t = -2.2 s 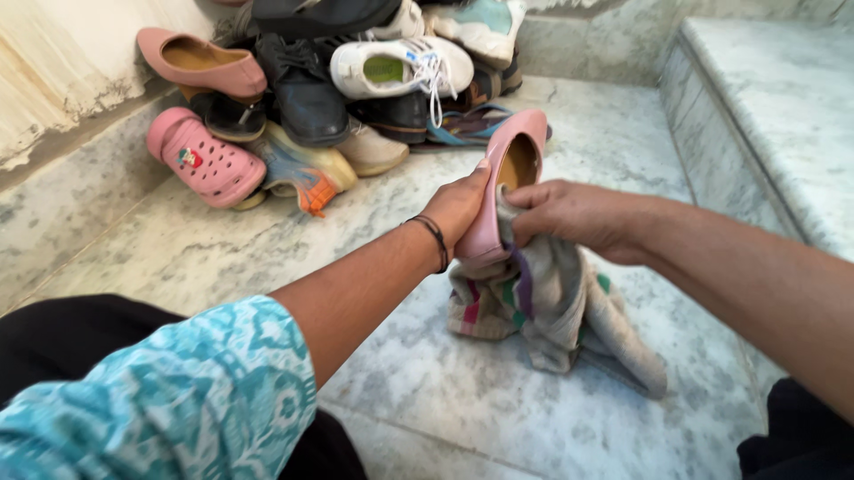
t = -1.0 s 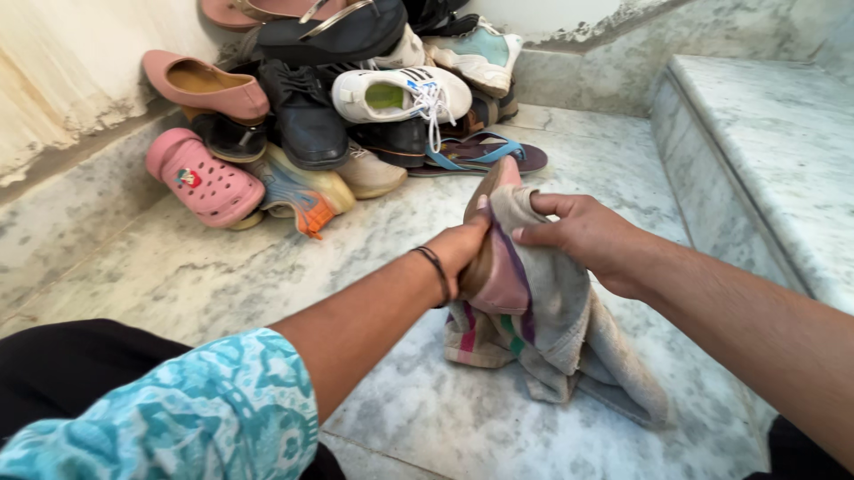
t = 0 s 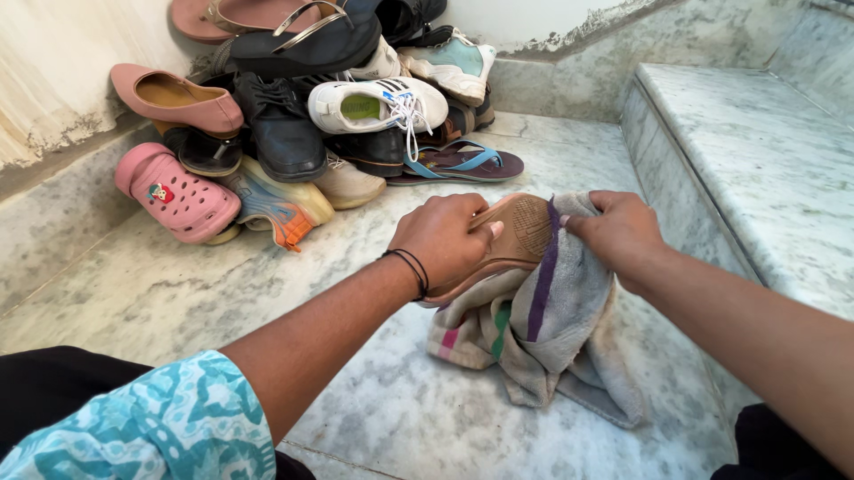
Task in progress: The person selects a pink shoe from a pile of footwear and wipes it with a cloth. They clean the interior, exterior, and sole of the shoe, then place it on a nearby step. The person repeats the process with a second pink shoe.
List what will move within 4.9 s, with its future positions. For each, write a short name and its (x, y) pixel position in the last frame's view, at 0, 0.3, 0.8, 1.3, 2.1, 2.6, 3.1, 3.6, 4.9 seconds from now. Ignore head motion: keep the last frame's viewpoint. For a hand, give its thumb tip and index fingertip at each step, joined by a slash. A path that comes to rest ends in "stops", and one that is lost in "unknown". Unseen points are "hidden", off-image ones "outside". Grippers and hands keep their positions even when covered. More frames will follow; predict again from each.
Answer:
glossy pink flat shoe: (494, 247) (487, 255) (481, 254) (483, 262) (469, 264) (460, 266) (469, 259) (488, 259) (440, 239)
grey striped cloth: (547, 313) (546, 315) (541, 310) (545, 315) (534, 309) (529, 312) (540, 320) (549, 313) (495, 294)
left hand: (495, 228)/(482, 226) (498, 230)/(486, 228) (494, 229)/(481, 223) (491, 238)/(479, 229) (486, 240)/(478, 233) (480, 237)/(472, 231) (475, 236)/(461, 228) (500, 239)/(491, 234) (388, 168)/(414, 204)
right hand: (559, 220)/(559, 213) (523, 235)/(531, 219) (517, 225)/(525, 202) (535, 229)/(539, 213) (507, 234)/(514, 215) (501, 232)/(506, 215) (528, 235)/(541, 215) (544, 232)/(544, 217) (447, 227)/(427, 216)

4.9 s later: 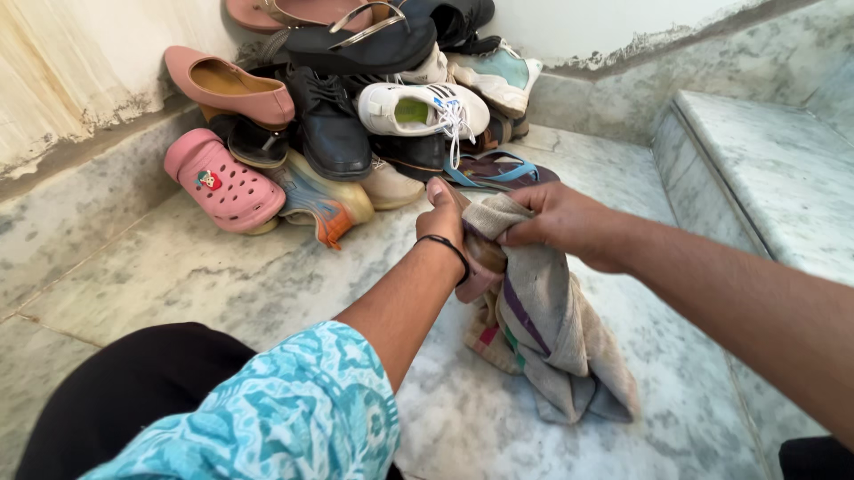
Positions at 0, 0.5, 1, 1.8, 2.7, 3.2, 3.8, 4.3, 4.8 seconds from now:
glossy pink flat shoe: (478, 251) (502, 255) (495, 258) (483, 263) (458, 248) (464, 252) (478, 260) (474, 263) (494, 257)
grey striped cloth: (547, 313) (562, 319) (568, 320) (568, 324) (552, 342) (554, 336) (563, 334) (557, 337) (563, 333)
left hand: (435, 176)/(452, 213) (483, 183)/(491, 215) (474, 190)/(478, 217) (467, 205)/(470, 226) (444, 199)/(449, 224) (443, 205)/(447, 229) (460, 206)/(465, 228) (458, 200)/(464, 223) (480, 203)/(489, 225)
right hand: (504, 242)/(481, 229) (540, 257)/(523, 242) (533, 255)/(525, 238) (520, 267)/(511, 249) (497, 275)/(496, 277) (507, 273)/(508, 276) (512, 267)/(507, 260) (508, 270)/(496, 263) (527, 251)/(517, 247)

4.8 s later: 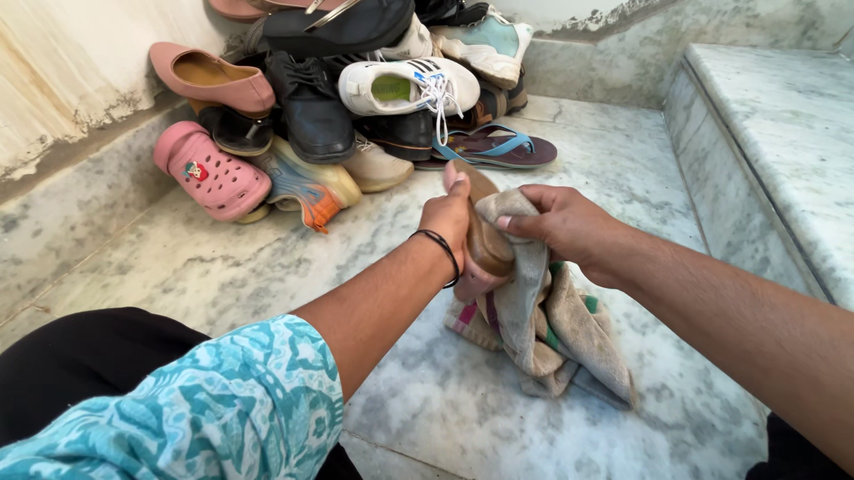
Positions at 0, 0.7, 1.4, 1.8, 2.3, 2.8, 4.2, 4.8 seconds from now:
glossy pink flat shoe: (480, 232) (482, 234) (478, 235) (495, 218) (482, 217) (484, 208) (485, 228) (485, 231)
grey striped cloth: (540, 304) (551, 299) (559, 306) (577, 296) (575, 287) (561, 291) (529, 310) (546, 305)
left hand: (461, 177)/(475, 199) (474, 175)/(503, 200) (463, 171)/(488, 191) (474, 160)/(515, 170) (470, 151)/(513, 165) (470, 146)/(512, 161) (448, 171)/(460, 191) (459, 177)/(471, 199)
right hand: (498, 221)/(492, 219) (496, 224)/(487, 214) (494, 222)/(485, 215) (526, 202)/(517, 193) (516, 192)/(508, 187) (515, 188)/(510, 182) (503, 212)/(494, 210) (522, 228)/(521, 216)

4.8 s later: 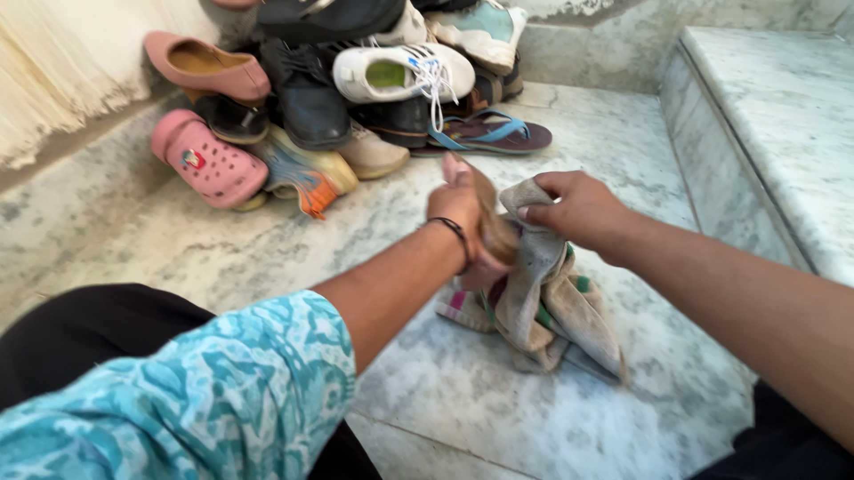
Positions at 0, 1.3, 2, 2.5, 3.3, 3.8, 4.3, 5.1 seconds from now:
glossy pink flat shoe: (487, 221) (467, 243) (457, 230) (462, 250) (474, 184) (470, 188) (473, 188) (462, 201)
grey striped cloth: (542, 287) (556, 250) stops
left hand: (461, 168)/(473, 190) (479, 228)/(481, 234) (436, 234)/(434, 236) (440, 252)/(434, 265) (456, 221)/(453, 222) (443, 220)/(444, 222) (448, 222)/(446, 221) (442, 232)/(445, 239)
right hand: (523, 217)/(522, 206) (471, 244)/(478, 257) (474, 246)/(480, 254) (483, 257)/(482, 262) (509, 234)/(501, 216) (504, 246)/(499, 219) (500, 241)/(500, 216) (489, 227)/(486, 221)

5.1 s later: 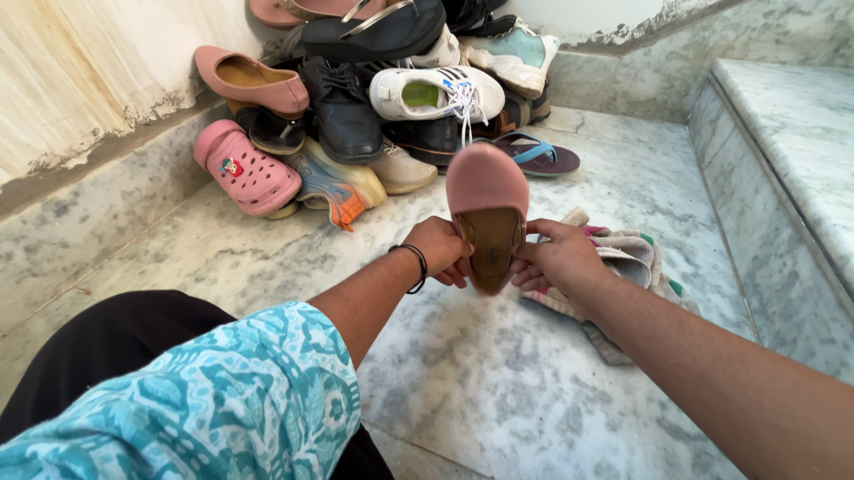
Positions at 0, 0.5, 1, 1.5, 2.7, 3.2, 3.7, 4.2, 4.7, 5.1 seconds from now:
glossy pink flat shoe: (487, 217) (493, 260) (490, 269) (493, 275) (510, 221) (555, 199) (539, 204) (572, 163) outside outside
left hand: (466, 247)/(468, 254) (466, 217)/(477, 217) (487, 244)/(483, 225) (487, 248)/(486, 231) (460, 192)/(474, 230) (490, 243)/(475, 252) (486, 211)/(476, 231) (509, 172)/(498, 197) (754, 26)/(707, 75) outside
right hand: (514, 244)/(510, 239) (519, 214)/(519, 221) (504, 244)/(515, 228) (501, 252)/(514, 233) (526, 231)/(517, 235) (568, 206)/(563, 230) (534, 201)/(541, 229) (554, 165)/(559, 194) (831, 41)/(806, 74) outside

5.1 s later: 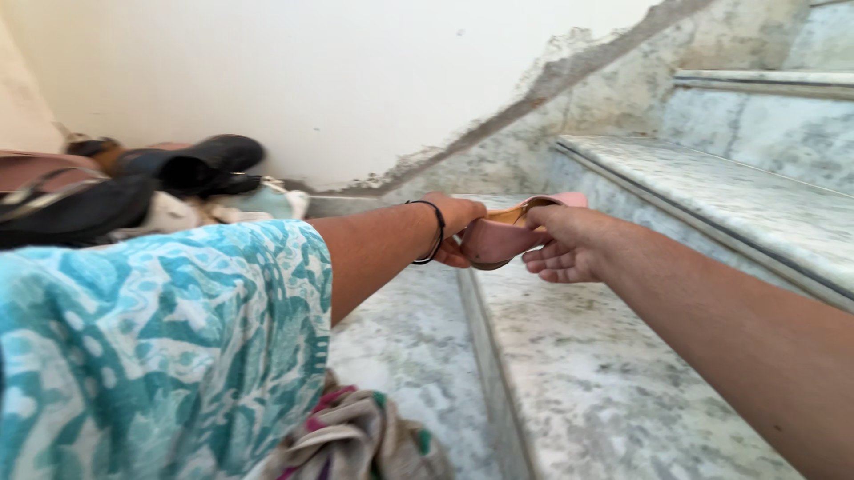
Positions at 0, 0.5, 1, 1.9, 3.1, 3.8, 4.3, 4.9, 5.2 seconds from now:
glossy pink flat shoe: (518, 231) (526, 234) (511, 227) (454, 277) stops
grey striped cloth: (360, 437) (360, 437) (360, 437) (367, 476) outside outside outside (65, 396) (329, 410)
left hand: (486, 212)/(475, 228) (504, 211)/(481, 222) (489, 214)/(485, 214) (350, 399)/(351, 379) outside outside outside outside/(26, 206) (202, 251)/(230, 271)
right hand: (526, 225)/(529, 244) (538, 234)/(537, 245) (529, 224)/(526, 239) (334, 445)/(370, 376) outside outside outside outside/(70, 233) (276, 303)/(289, 252)

